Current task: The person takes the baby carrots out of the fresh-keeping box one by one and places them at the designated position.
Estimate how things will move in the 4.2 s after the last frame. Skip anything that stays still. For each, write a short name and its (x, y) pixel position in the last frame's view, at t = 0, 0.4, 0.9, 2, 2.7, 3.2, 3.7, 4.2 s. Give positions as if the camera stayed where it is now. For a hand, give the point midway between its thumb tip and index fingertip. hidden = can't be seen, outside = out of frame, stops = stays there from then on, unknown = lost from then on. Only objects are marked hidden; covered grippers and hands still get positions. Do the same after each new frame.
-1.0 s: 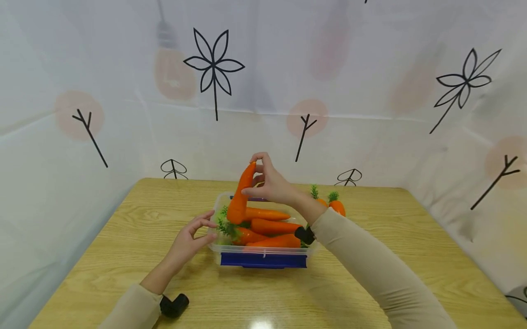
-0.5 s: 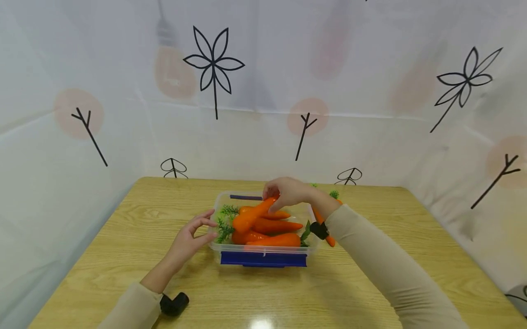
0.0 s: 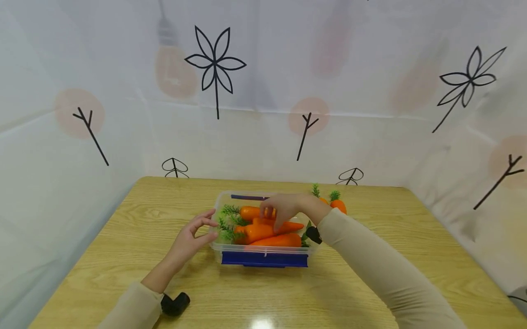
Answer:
orange toy carrot with feathery green top: (265, 228) (272, 228) (267, 230) (276, 210) (297, 205) (313, 208) (328, 214) (344, 217)
right hand: (274, 225) (275, 226) (267, 230) (272, 201) (300, 191) (318, 192) (335, 198) (351, 201)

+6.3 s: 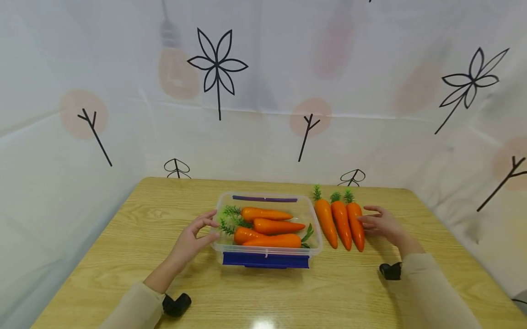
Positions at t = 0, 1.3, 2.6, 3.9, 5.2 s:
orange toy carrot with feathery green top: (356, 225) (352, 213) stops
orange toy carrot with broad dark green leaves: (276, 241) (276, 241) (276, 241) (277, 241) (248, 217)
right hand: (370, 213) (355, 192) (284, 209) (267, 243) (265, 207)

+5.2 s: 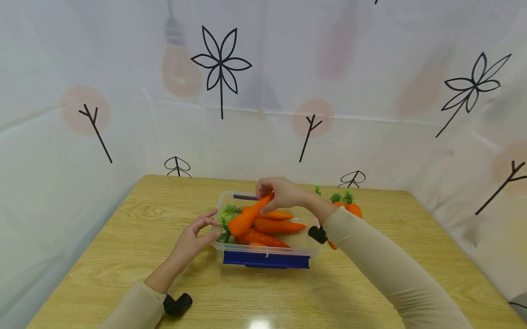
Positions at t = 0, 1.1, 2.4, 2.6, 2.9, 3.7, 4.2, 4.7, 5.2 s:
orange toy carrot with broad dark green leaves: (249, 217) (261, 223) (301, 218) (306, 221) (314, 224) (343, 224) (357, 220) (369, 219) (372, 222)
right hand: (266, 207) (268, 220) (310, 217) (316, 219) (325, 221) (356, 224) (370, 218) (381, 218) (383, 220)

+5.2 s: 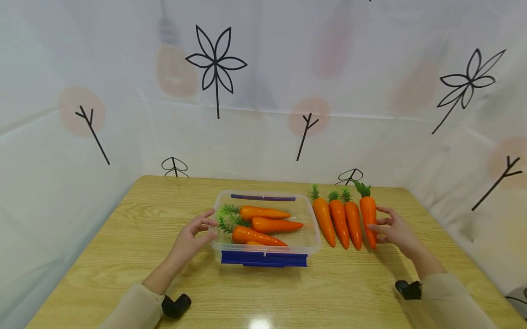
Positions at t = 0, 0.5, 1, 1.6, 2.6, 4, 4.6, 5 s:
right hand: (381, 217) (378, 222) (376, 222) (377, 210) (345, 197) (290, 190) (269, 201) (268, 216)

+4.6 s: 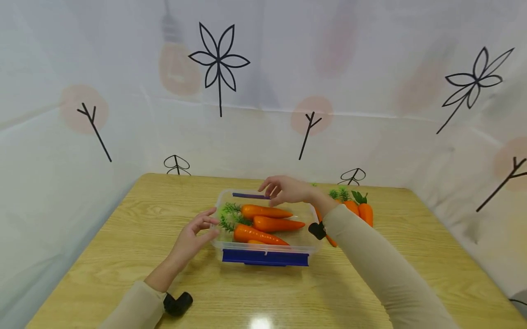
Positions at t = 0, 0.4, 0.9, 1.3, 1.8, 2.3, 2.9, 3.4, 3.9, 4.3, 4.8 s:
orange toy carrot with feathery green top: (276, 224) (276, 224) (275, 228) (274, 228) (270, 225) (271, 211) (280, 196) (304, 195) (325, 205) (338, 209) (353, 215)
right hand: (271, 199) (270, 215) (271, 224) (267, 226) (267, 221) (269, 202) (286, 183) (313, 181) (332, 185) (346, 189) (361, 198)

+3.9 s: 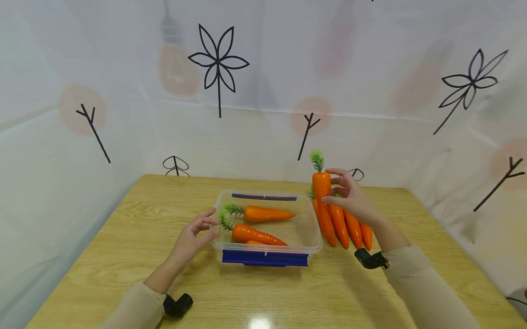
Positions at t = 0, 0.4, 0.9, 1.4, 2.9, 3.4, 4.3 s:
orange toy carrot with feathery green top: (324, 205) (337, 209) (351, 215) (365, 221) (379, 226) stops
right hand: (331, 185) (345, 189) (360, 198) (375, 205) (386, 216) (397, 204) (373, 185)

